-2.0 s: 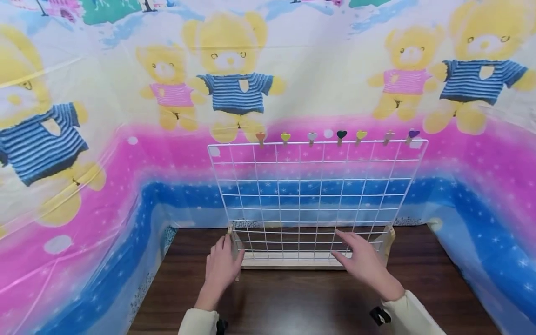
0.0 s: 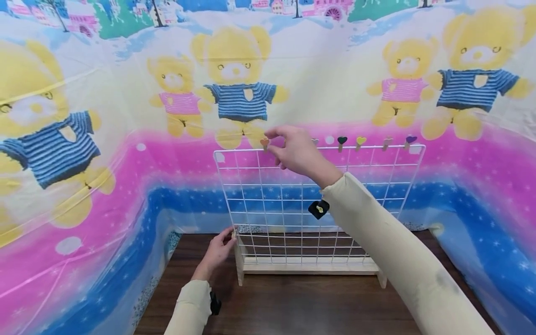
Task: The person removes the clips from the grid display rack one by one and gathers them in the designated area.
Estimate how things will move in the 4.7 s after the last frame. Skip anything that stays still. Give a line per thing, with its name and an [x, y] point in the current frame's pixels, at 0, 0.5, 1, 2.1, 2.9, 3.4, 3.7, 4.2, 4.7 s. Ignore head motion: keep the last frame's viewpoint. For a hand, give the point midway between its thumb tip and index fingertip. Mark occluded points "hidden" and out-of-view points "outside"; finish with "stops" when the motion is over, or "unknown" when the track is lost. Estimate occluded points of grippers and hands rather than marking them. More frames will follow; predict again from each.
orange heart clip: [265, 143] [264, 143] [264, 146] [276, 183] [294, 263] [291, 289] [292, 296] [290, 301] [289, 300]
right hand: [260, 145] [257, 145] [257, 149] [271, 180] [286, 255] [285, 280] [286, 287] [283, 293] [283, 291]

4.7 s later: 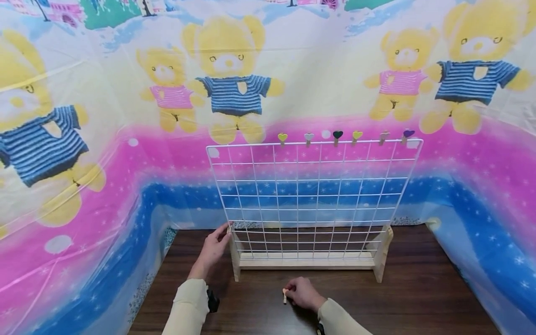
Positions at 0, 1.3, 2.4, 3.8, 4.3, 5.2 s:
right hand: [279, 287] [288, 254] [296, 212] [283, 150] [271, 139] [274, 139]

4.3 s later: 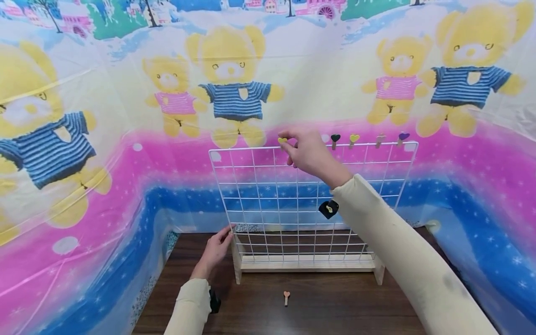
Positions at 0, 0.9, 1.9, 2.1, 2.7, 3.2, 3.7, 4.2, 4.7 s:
yellow heart clip: [282, 141] [285, 142] [296, 223] [302, 244] [309, 269] [310, 273] [309, 279] [309, 287] [305, 292]
right hand: [271, 143] [275, 143] [286, 220] [292, 238] [301, 261] [302, 265] [301, 270] [300, 277] [297, 282]

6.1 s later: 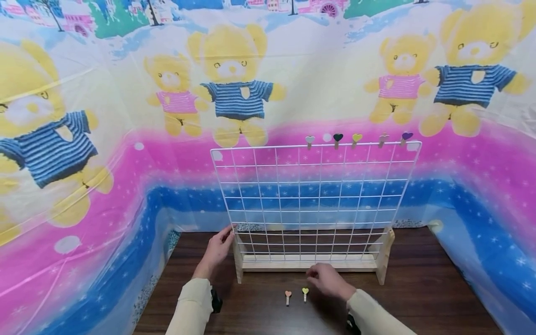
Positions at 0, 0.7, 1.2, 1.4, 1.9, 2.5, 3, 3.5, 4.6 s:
white heart clip: [310, 141] [310, 141] [310, 141] [310, 141] [311, 141] [309, 142] [316, 163] [324, 193] [323, 269]
right hand: [300, 273] [307, 209] [306, 150] [300, 140] [299, 140] [300, 143] [307, 161] [314, 192] [314, 260]

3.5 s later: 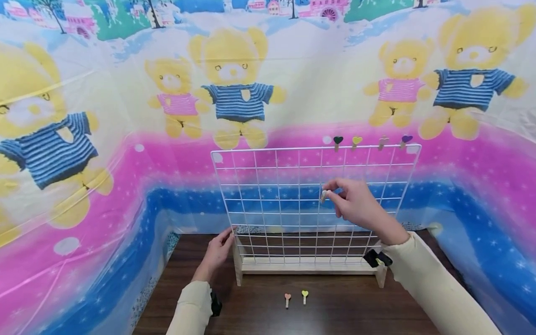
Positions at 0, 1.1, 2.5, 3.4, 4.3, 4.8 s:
white heart clip: [324, 195] [322, 271] [316, 297] stops
right hand: [314, 194] [313, 263] [307, 288] [310, 286] [316, 265] [325, 239]

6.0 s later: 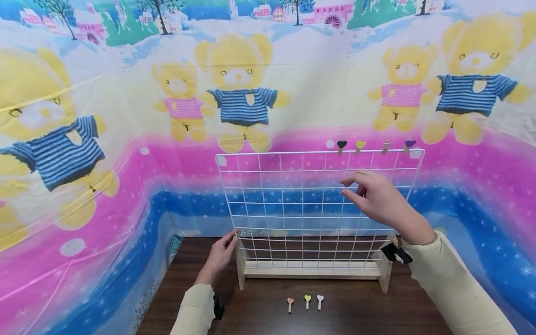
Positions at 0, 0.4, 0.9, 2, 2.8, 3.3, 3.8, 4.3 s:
dark green heart clip: [342, 146] [342, 146] [342, 146] [341, 145] [341, 144] [341, 147] [337, 156] [344, 210]
right hand: [332, 191] [330, 181] [327, 174] [333, 144] [328, 148] [329, 150] [327, 158] [334, 208]

